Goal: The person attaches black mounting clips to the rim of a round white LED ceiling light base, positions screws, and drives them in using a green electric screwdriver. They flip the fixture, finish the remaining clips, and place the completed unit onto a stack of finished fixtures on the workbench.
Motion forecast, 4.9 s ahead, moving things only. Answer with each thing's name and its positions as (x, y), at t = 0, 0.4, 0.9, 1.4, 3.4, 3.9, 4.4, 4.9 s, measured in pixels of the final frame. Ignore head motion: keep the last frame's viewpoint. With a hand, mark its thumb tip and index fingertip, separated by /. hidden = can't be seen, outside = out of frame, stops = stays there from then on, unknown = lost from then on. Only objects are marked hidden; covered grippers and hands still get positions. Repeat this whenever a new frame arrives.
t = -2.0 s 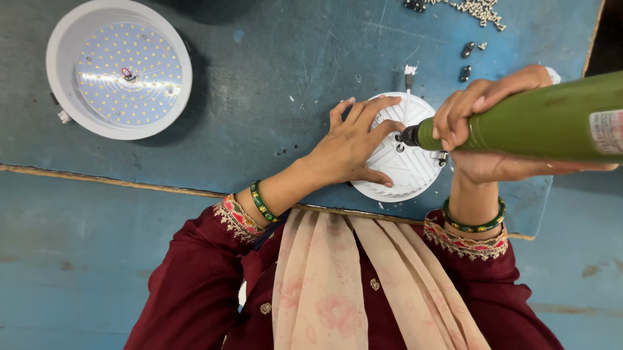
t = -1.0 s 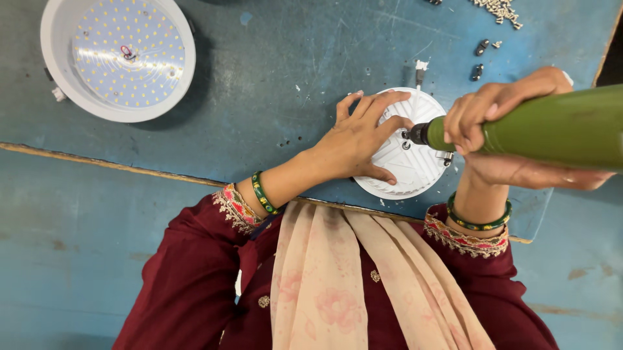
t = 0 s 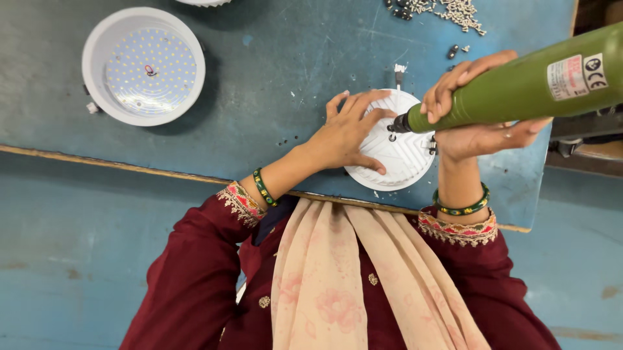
green electric screwdriver: (516, 89) (569, 125) (596, 13) stops
round white LED light fixture: (389, 139) (378, 133) (386, 144) (380, 141) outside outside stops
round white LED light fixture: hidden outside outside outside outside outside outside (359, 111)
left hand: (385, 174)/(393, 115) (357, 206)/(372, 160) (348, 155)/(354, 125) (340, 124)/(348, 112) outside outside outside (278, 72)/(291, 53)
right hand: (551, 134)/(470, 87) (543, 163)/(528, 104) (427, 166)/(438, 146) (426, 144)/(428, 125) (421, 131)/(409, 119) (410, 137)/(400, 128) (429, 135)/(413, 128) (380, 136)/(388, 102)

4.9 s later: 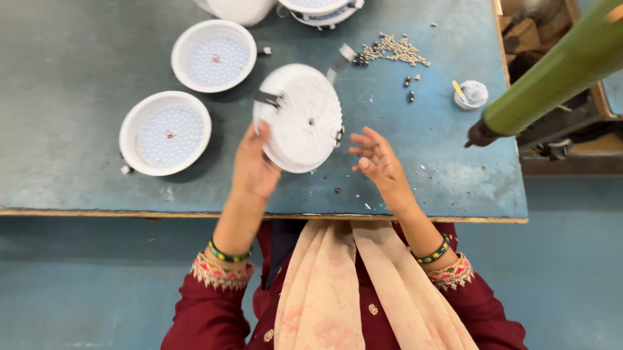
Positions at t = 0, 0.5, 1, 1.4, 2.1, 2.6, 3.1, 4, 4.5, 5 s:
round white LED light fixture: (298, 118) (399, 173) (391, 159) (368, 170) (372, 172) (378, 173) (379, 174) (378, 178) stops
small black clip: (411, 96) (411, 96) (411, 96) (411, 96) (411, 96) (411, 96) (411, 96) (398, 144) (391, 170) (391, 179)
left hand: (264, 123)/(275, 109) (378, 233)/(401, 226) (360, 198)/(370, 183) (332, 169)/(342, 161) (359, 215)/(330, 163) (357, 222)/(378, 173) (357, 222)/(377, 181) (424, 109)/(427, 108) (376, 175)/(382, 166) (370, 184)/(376, 177)
right hand: (365, 162)/(368, 134) (390, 239)/(384, 230) (395, 185)/(400, 176) (385, 163)/(389, 159) (370, 198)/(375, 188) (373, 209)/(373, 198) (370, 212)/(367, 204) (370, 212)/(368, 202) (367, 216)/(368, 213) (371, 219)/(364, 215)

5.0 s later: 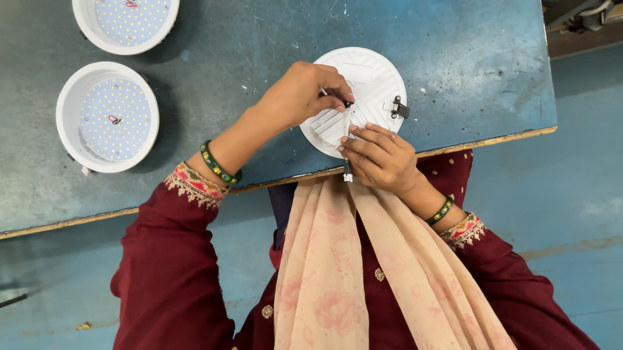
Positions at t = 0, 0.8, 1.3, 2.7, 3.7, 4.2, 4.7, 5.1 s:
green electric screwdriver: outside outside outside (468, 47) (461, 61) (457, 59) (458, 52) (442, 52)
round white LED light fixture: (352, 102) (353, 102) (356, 101) (355, 99) (354, 97) (349, 96) (348, 94) (347, 87)
small black clip: (348, 103) (354, 112) (357, 109) (363, 107) (362, 109) (353, 107) (354, 105) (351, 101)
left hand: (344, 108)/(349, 98) (348, 112)/(348, 105) (351, 108)/(350, 107) (358, 111)/(353, 104) (357, 111)/(352, 109) (349, 133)/(352, 98) (350, 135)/(351, 98) (352, 130)/(338, 75)
right hand: (351, 149)/(342, 147) (336, 151)/(330, 147) outside (564, 83)/(449, 11) (555, 93)/(456, 9) (554, 84)/(453, 5) (549, 72)/outside (521, 50)/(383, 18)

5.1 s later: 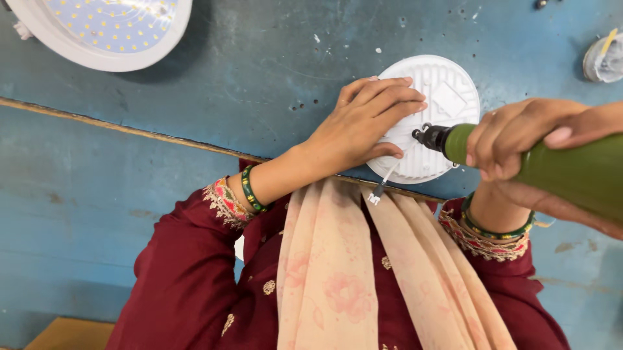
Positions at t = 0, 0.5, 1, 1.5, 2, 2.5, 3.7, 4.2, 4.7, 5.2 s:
green electric screwdriver: (540, 160) (544, 213) (620, 262) outside outside (617, 262) hidden hidden hidden hidden
round white LED light fixture: (421, 119) (415, 123) (416, 125) (416, 124) (415, 123) (418, 120) (413, 120) (417, 126) outside outside
small black clip: (419, 135) (419, 135) (417, 135) (416, 134) (415, 134) (417, 132) (412, 122) (411, 121) hidden hidden
left hand: (397, 159)/(423, 106) (398, 155)/(421, 114) (394, 144)/(423, 137) (395, 146)/(420, 136) (396, 148)/(421, 134) (398, 143)/(424, 130) (363, 176)/(389, 144) (397, 122)/(414, 119) outside outside
right hand: outside/(553, 134) (602, 227)/(556, 112) outside/(584, 132) (608, 195)/(587, 109) (564, 185)/(566, 110) (557, 189)/(538, 117) (483, 156)/(495, 140) (473, 148)/(490, 135) (470, 147)/(485, 136) (459, 140)/(476, 133)

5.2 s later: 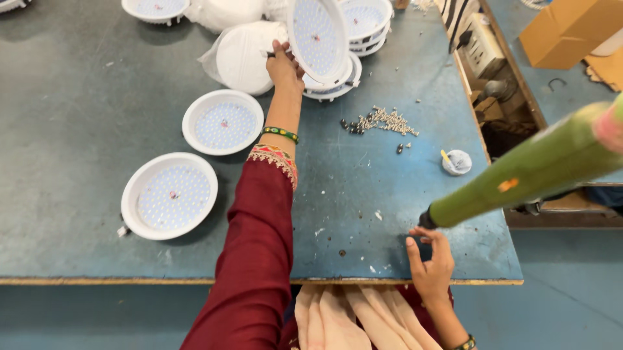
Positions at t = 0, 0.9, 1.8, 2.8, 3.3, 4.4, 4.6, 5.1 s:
round white LED light fixture: (317, 38) (326, 81) stops
round white LED light fixture: (223, 122) (223, 122) (297, 169) (372, 237) (388, 256) (352, 234) (340, 230) (358, 235)
left hand: (270, 29)/(290, 30) (246, 84)/(241, 75) (258, 135)/(267, 139) (370, 290)/(376, 282) (388, 326)/(390, 314) (335, 256)/(337, 249) (322, 197)/(329, 200) (378, 182)/(383, 180)
right hand: (410, 239)/(418, 230) (409, 245)/(413, 242) (401, 252)/(405, 249) (391, 269)/(397, 256) (382, 262)/(389, 251) (379, 267)/(381, 263) (365, 255)/(366, 250) (367, 223)/(369, 215)

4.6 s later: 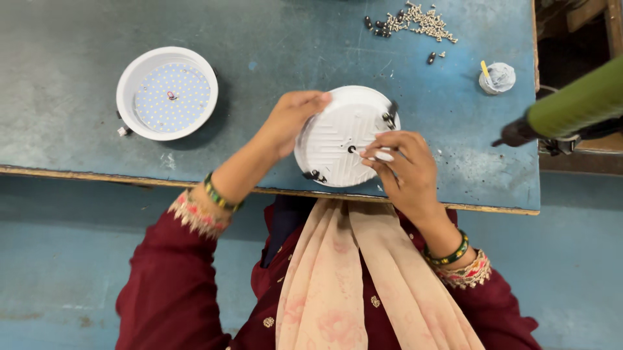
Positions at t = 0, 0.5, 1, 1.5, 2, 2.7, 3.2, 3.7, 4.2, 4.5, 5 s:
green electric screwdriver: (574, 105) (574, 105) (574, 105) (574, 105) (574, 105) (574, 105) (574, 105) (491, 15) (524, 81) (514, 106) (447, 99)
round white LED light fixture: (348, 136) (366, 149) stops
small black clip: hidden hidden hidden hidden hidden hidden (363, 95) (380, 141) stops
left hand: (330, 99)/(339, 105) (397, 93)/(402, 92) (372, 143)/(366, 101) (377, 145)/(367, 107) (368, 139)/(363, 106) (386, 24)/(388, 21) (359, 100)/(364, 90) (374, 142)/(379, 138) (370, 131)/(377, 131) (370, 132)/(372, 133) (373, 138)/(372, 132)
right hand: (370, 162)/(372, 156) (377, 131)/(381, 123) (373, 119)/(373, 111) (376, 115)/(379, 106) (366, 161)/(375, 129) (386, 145)/(399, 127) (531, 84)/(518, 96) outside/(530, 20) (574, 67)/(529, 84) (574, 84)/(515, 97) (545, 102)/(459, 99)

